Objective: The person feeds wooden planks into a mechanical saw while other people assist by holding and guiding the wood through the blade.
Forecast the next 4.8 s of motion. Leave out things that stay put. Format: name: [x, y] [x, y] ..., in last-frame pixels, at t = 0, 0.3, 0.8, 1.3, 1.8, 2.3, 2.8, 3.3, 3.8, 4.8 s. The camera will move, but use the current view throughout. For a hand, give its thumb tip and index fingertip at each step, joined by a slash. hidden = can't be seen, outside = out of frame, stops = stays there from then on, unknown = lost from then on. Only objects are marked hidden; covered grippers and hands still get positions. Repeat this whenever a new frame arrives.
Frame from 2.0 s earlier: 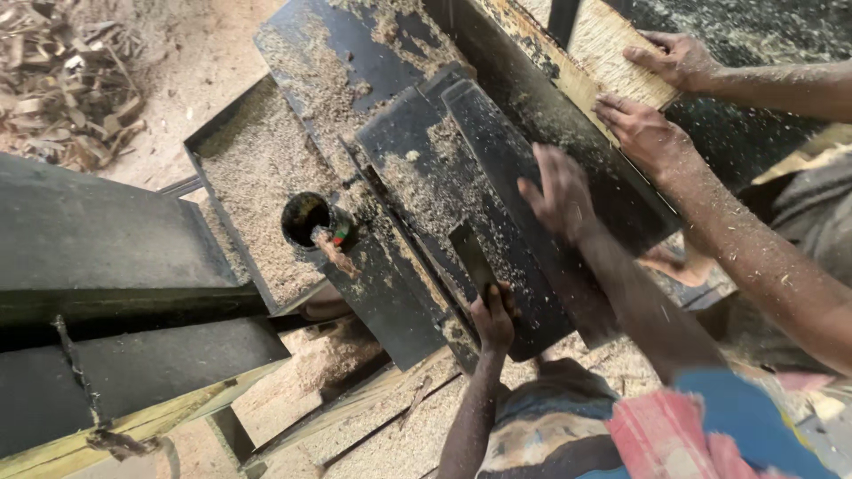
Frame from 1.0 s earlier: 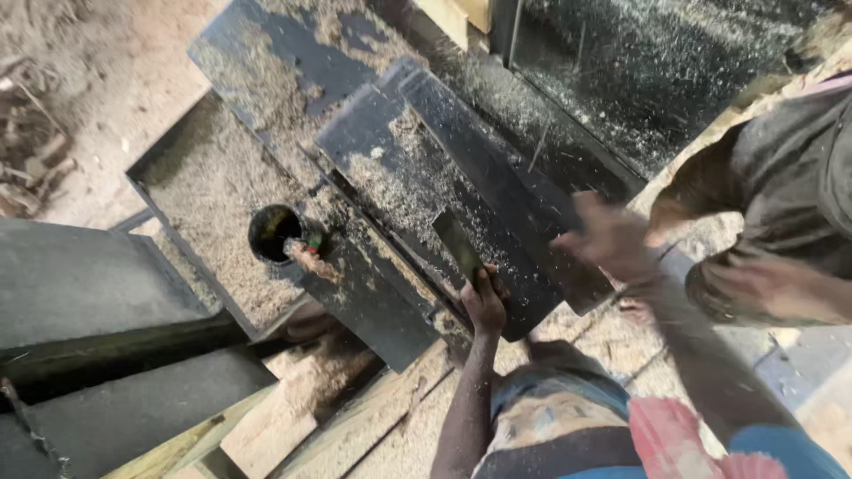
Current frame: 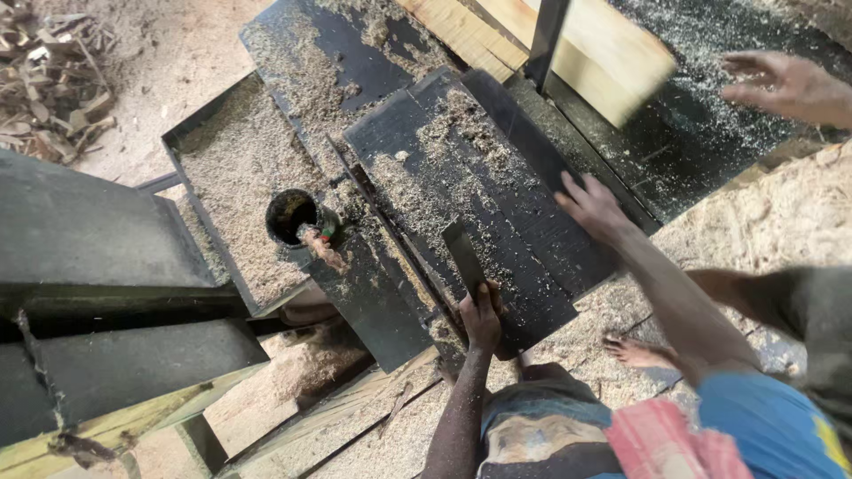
flat metal scraper blade: [465, 262] [464, 264] [441, 308] [296, 386] [304, 334] [319, 313] [323, 318] hidden hidden hidden
long narrow black board: [549, 162] [543, 185] stops
left hand: [482, 284]/[498, 289] [480, 287]/[497, 295] [454, 342]/[482, 341] [315, 389]/[340, 377] [318, 334]/[330, 336] [326, 303]/[336, 308] [335, 298]/[330, 285] [334, 298]/[339, 284] stops
right hand: [562, 196]/[572, 174] [525, 207]/[539, 174] [496, 283]/[501, 250] [482, 275]/[485, 251] [486, 286]/[493, 258] [485, 298]/[493, 272] [476, 307]/[485, 281] [485, 305]/[496, 280] stops

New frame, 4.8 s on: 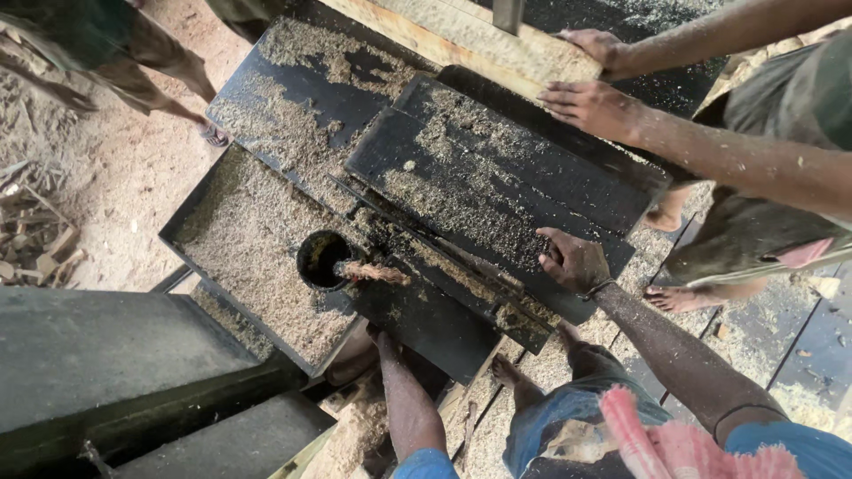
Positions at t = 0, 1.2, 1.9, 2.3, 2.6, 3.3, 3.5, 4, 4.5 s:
flat metal scraper blade: hidden [278, 393] [106, 329] outside [26, 283] [245, 213] [292, 133] outside hidden
left hand: [379, 304]/[377, 292] [321, 391]/[353, 388] outside outside outside/[21, 259] [315, 272]/[333, 248] [315, 221]/[338, 226] outside [432, 18]/[436, 29]
right hand: [543, 256]/[541, 229] [547, 260]/[542, 230] [808, 48]/outside [757, 74]/[732, 69] [548, 248]/[535, 219] [549, 267]/[540, 241] [552, 268]/[542, 241] [556, 267]/[547, 239] [546, 268]/[539, 243]

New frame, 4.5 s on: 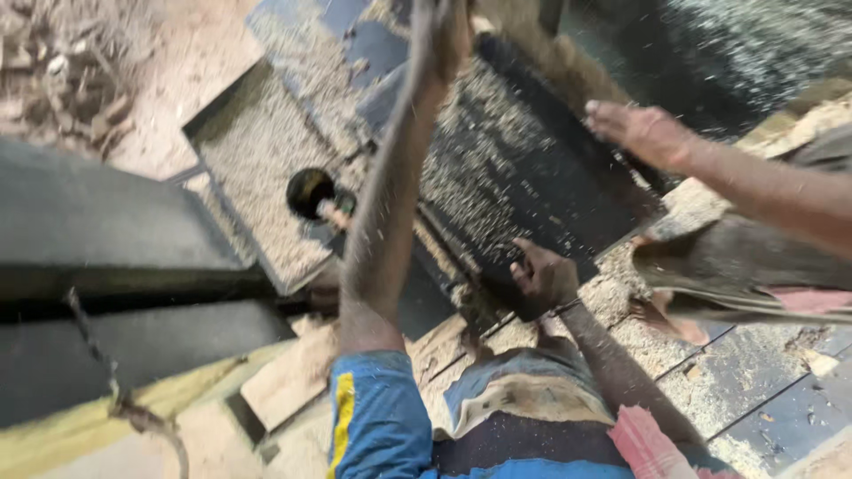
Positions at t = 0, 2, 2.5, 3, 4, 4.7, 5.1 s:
flat metal scraper blade: hidden [396, 286] [401, 291] [385, 275] outside outside outside
thin wooden stick: [449, 246] hidden hidden [461, 227] [453, 256] stops
left hand: outside [397, 331]/[426, 330] [399, 331]/[427, 329] [387, 320]/[417, 319] outside outside outside

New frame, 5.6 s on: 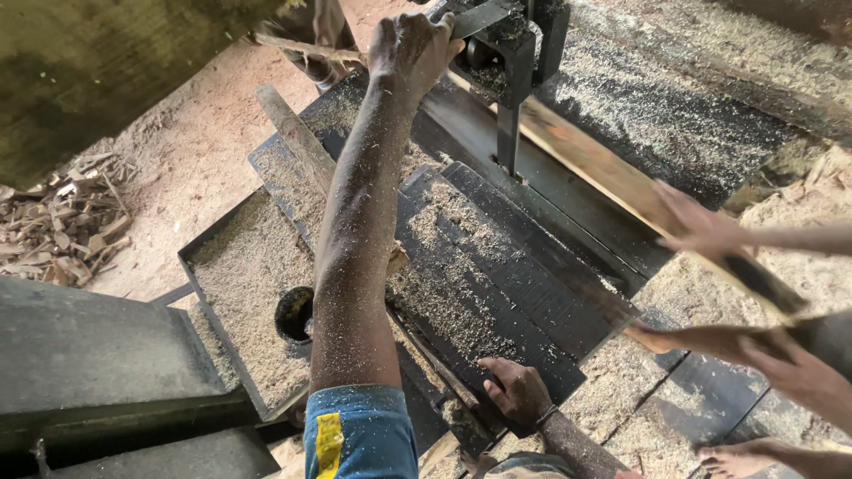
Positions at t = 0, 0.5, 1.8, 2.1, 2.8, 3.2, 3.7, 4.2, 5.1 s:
flat metal scraper blade: [479, 19] [480, 20] outside outside [224, 474] [306, 419] [322, 377] [328, 373] hidden
left hand: [459, 40]/[440, 23] [464, 40]/[442, 21] outside outside [258, 475]/[289, 451] [318, 417]/[335, 407] [337, 377]/[339, 375] [321, 355]/[337, 351] [339, 352]/[340, 339]
right hand: [489, 379]/[483, 358] [490, 380]/[484, 360] [496, 379]/[491, 360] [492, 375]/[488, 356] [483, 360]/[476, 342] [472, 349]/[469, 329] [473, 370]/[470, 347] [474, 370]/[470, 349] [481, 371]/[478, 354]

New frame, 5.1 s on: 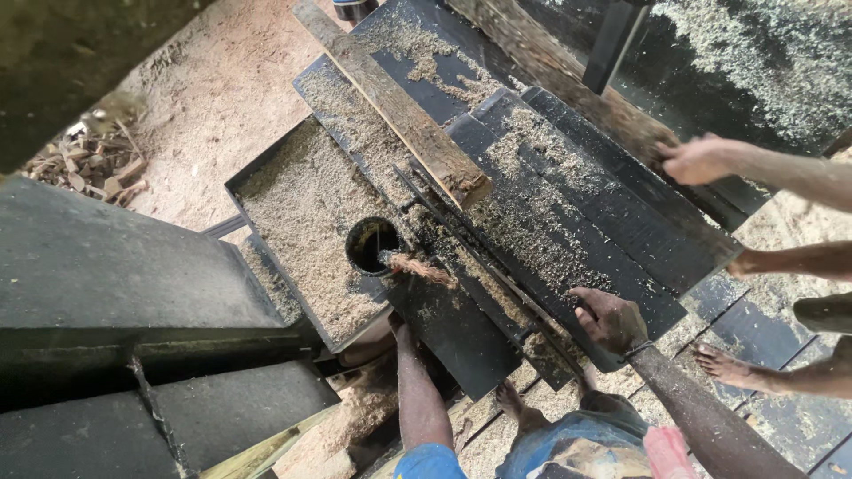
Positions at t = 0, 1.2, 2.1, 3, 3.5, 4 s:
flat metal scraper blade: hidden [388, 339] outside outside [456, 475] [465, 451]
stick-handled oil brush: [418, 267] [418, 267] [374, 227] [488, 283] [722, 132] [748, 111]
left hand: [411, 295]/[410, 283] [394, 330]/[410, 337] outside outside [471, 462]/[491, 471] [487, 442]/[507, 449]
right hand: [580, 307]/[574, 290] [573, 303]/[565, 287] [402, 214]/[417, 208] [488, 280]/[470, 278] [743, 177]/[723, 170] [748, 159]/[748, 149]

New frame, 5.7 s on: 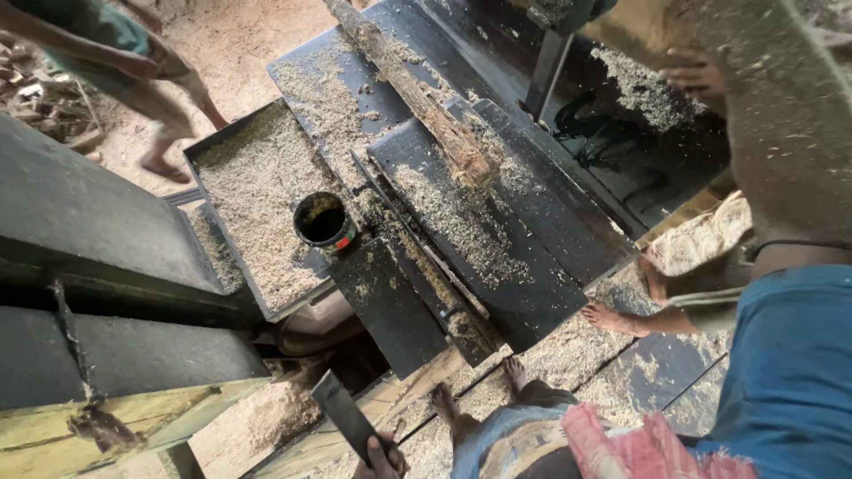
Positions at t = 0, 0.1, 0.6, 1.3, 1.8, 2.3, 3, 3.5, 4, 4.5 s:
flat metal scraper blade: [350, 418] [341, 421] [362, 396] [363, 397] [346, 392] [395, 349] [433, 336] [421, 340] [385, 351] [323, 333]
long narrow black board: [555, 180] [555, 180] [555, 180] [555, 180] [555, 180] [562, 185] [617, 228] [537, 227] [540, 200] [540, 200]
stick-handled oil brush: hidden hidden hidden [344, 181] [360, 212] [372, 226] stops
left hand: [371, 435]/[388, 435] [367, 435]/[385, 436] [383, 422]/[399, 425] [382, 417]/[400, 418] [371, 412]/[389, 413] [409, 375]/[423, 383] [446, 363]/[458, 373] [432, 368]/[446, 376] [400, 368]/[426, 373] [341, 334]/[360, 328]

